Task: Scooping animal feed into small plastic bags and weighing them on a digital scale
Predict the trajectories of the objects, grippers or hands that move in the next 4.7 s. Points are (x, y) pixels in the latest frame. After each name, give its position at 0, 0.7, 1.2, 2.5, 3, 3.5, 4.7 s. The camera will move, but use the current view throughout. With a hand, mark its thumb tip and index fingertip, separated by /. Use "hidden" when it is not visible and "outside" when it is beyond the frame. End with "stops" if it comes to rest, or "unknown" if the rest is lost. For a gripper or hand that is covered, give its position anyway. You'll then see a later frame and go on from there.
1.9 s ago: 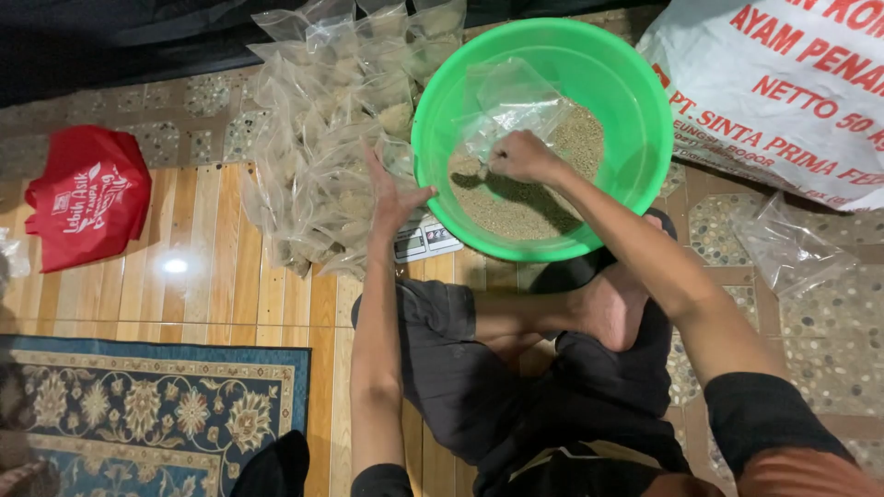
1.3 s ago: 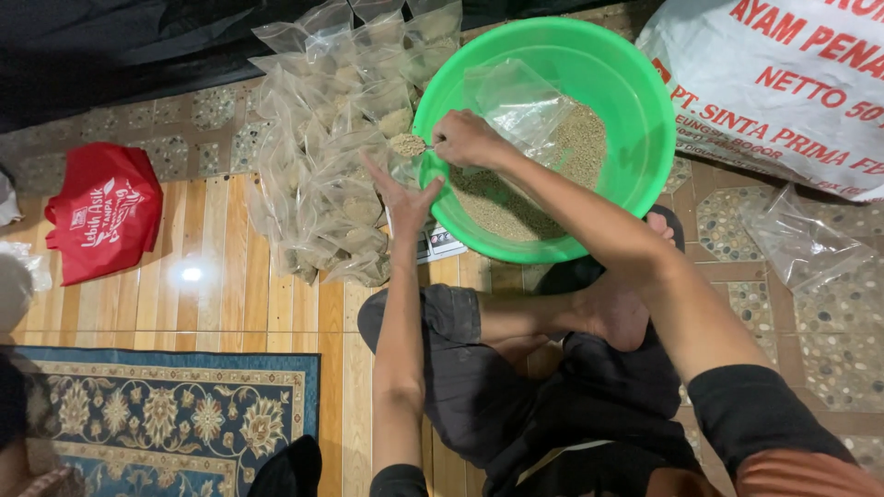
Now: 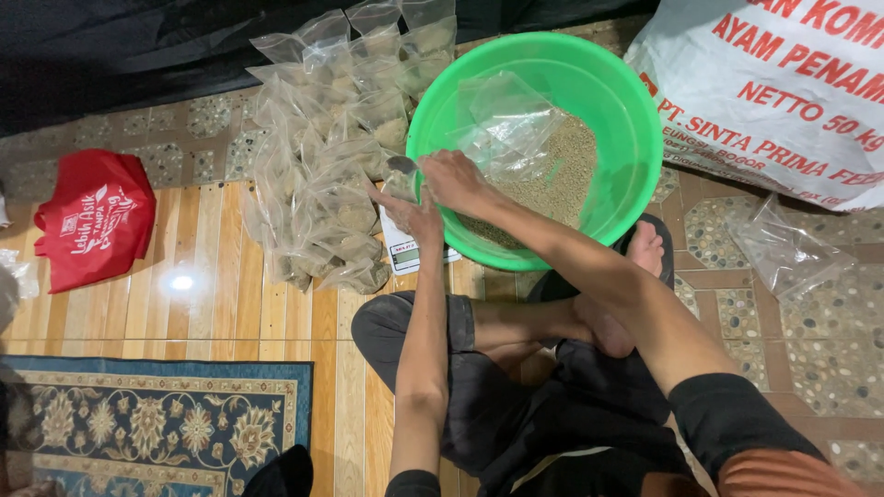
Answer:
metal spoon: (413, 167) (515, 210) (518, 220) (523, 218) (506, 214) (490, 162) (518, 199)
left hand: (425, 185)/(366, 181) (424, 186)/(371, 185) (428, 190)/(379, 186) (431, 196)/(384, 195) stops
right hand: (432, 177)/(432, 174) (511, 210)/(507, 210) (505, 214)/(507, 215) (523, 204)/(520, 218) (529, 190)/(524, 199) (526, 134)/(514, 143) (548, 174)/(538, 181)

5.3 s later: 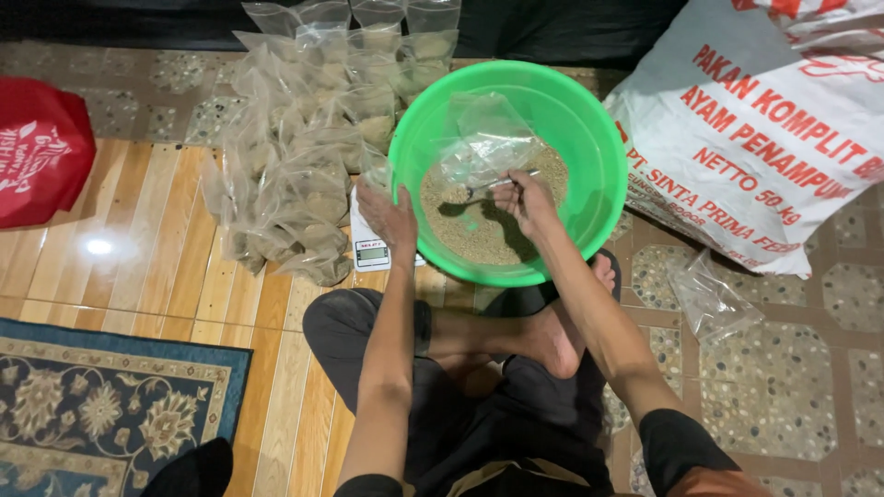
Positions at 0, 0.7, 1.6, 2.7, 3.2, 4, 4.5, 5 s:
metal spoon: (481, 188) (411, 153) (448, 162) (521, 181) (560, 153) (542, 190) (494, 221) (490, 212)
right hand: (514, 170)/(503, 177) (442, 137)/(434, 142) (478, 150)/(467, 153) (527, 180)/(522, 176) (567, 161)/(565, 153) (541, 177)/(549, 199) (495, 212)/(495, 220) (503, 192)/(500, 201)

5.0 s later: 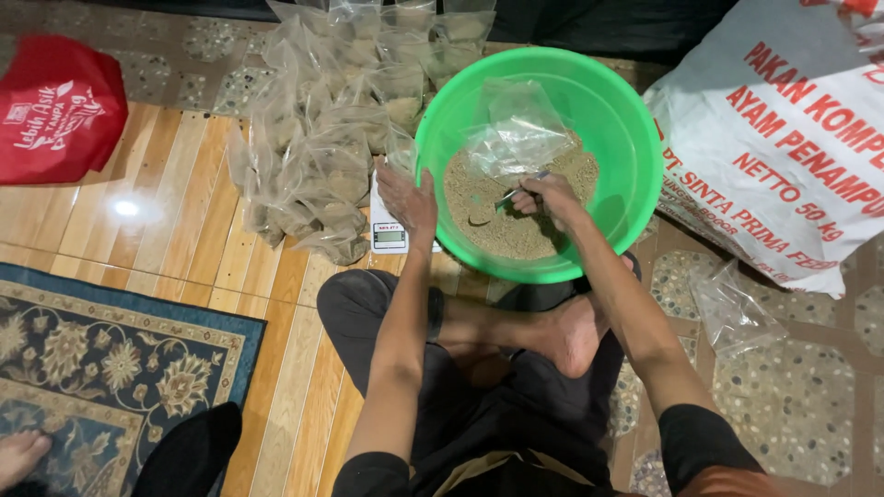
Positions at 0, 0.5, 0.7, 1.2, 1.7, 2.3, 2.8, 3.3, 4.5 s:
metal spoon: (507, 197) (489, 151) (474, 136) (449, 132) (427, 133) (514, 173) (526, 189) (524, 194) (503, 170)
right hand: (521, 179)/(518, 187) (522, 128)/(511, 136) (510, 114)/(499, 122) (483, 112)/(471, 121) (439, 127)/(434, 129) (545, 159)/(534, 165) (549, 177)/(540, 184) (532, 183)/(530, 188) (537, 153)/(522, 159)

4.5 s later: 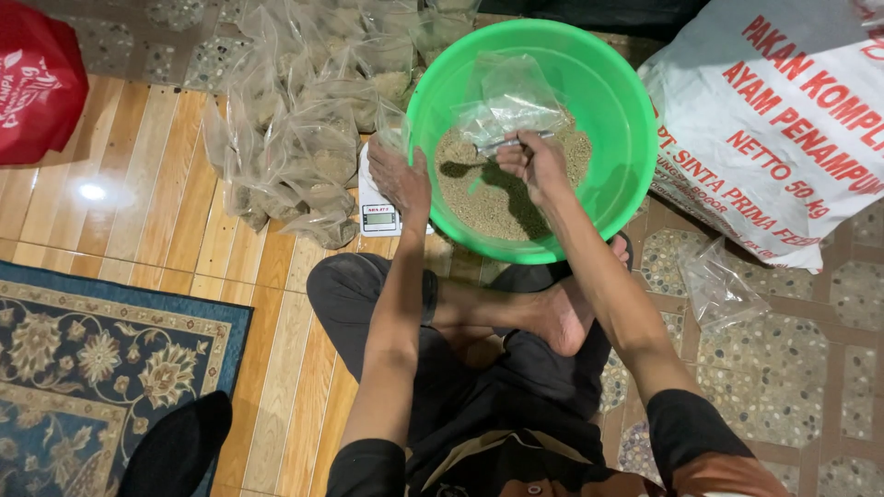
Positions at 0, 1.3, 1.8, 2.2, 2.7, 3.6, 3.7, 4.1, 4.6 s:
metal spoon: (489, 146) (453, 104) (434, 120) (527, 186) (533, 199) (532, 205) (529, 202) (537, 186) (541, 181)
left hand: (419, 152)/(375, 137) (420, 149)/(374, 134) (419, 149)/(373, 136) (429, 167)/(376, 162) (431, 179)/(388, 161) (434, 189)/(397, 169) (437, 186)/(399, 169) (434, 198)/(429, 186) (434, 202)/(435, 198)
right hand: (524, 129)/(508, 136) (494, 88)/(480, 94) (451, 123)/(441, 117) (559, 187)/(546, 186) (554, 196)/(536, 201) (546, 197)/(535, 208) (547, 196)/(534, 200) (557, 176)/(545, 187) (554, 186)/(556, 193)

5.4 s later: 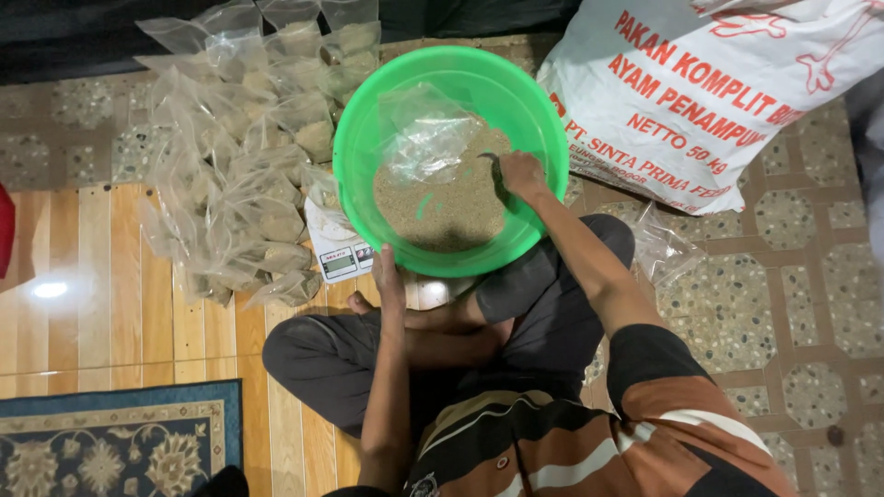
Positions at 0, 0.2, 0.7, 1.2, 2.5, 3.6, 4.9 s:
metal spoon: (495, 159) (487, 185) (457, 218) (455, 222) (413, 177) (352, 161) (493, 138)
green plastic basin of feed: (450, 160) (452, 158) (452, 162) (449, 168) (448, 167) (451, 162) (466, 145)
right hand: (513, 170)/(513, 174) (500, 194)/(502, 190) (463, 221)/(462, 222) (460, 225)/(460, 220) (425, 190)/(440, 191) (371, 167)/(371, 166) (506, 158)/(509, 158)

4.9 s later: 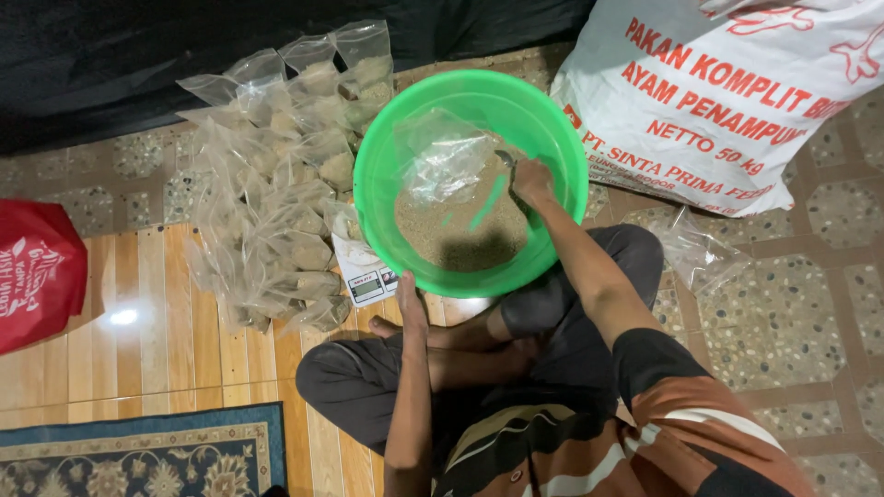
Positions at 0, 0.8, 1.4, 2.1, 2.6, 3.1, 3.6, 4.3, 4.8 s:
metal spoon: (508, 162) (470, 237) (452, 232) (396, 200) (364, 200) (365, 195) (471, 225) (487, 213) (471, 246)
left hand: (405, 270)/(415, 264) (403, 276)/(412, 270) (403, 276)/(411, 272) (399, 277)/(406, 270) (399, 277)/(403, 270) (397, 276)/(402, 269) (403, 277)/(386, 274) (419, 251)/(417, 238) (427, 252)/(424, 241)
right hand: (522, 181)/(525, 180) (479, 239)/(479, 245) (460, 230)/(471, 239) (407, 202)/(420, 210) (377, 202)/(387, 206) (385, 207)/(383, 204) (488, 230)/(488, 236) (504, 225)/(506, 224) (480, 248)/(479, 252)

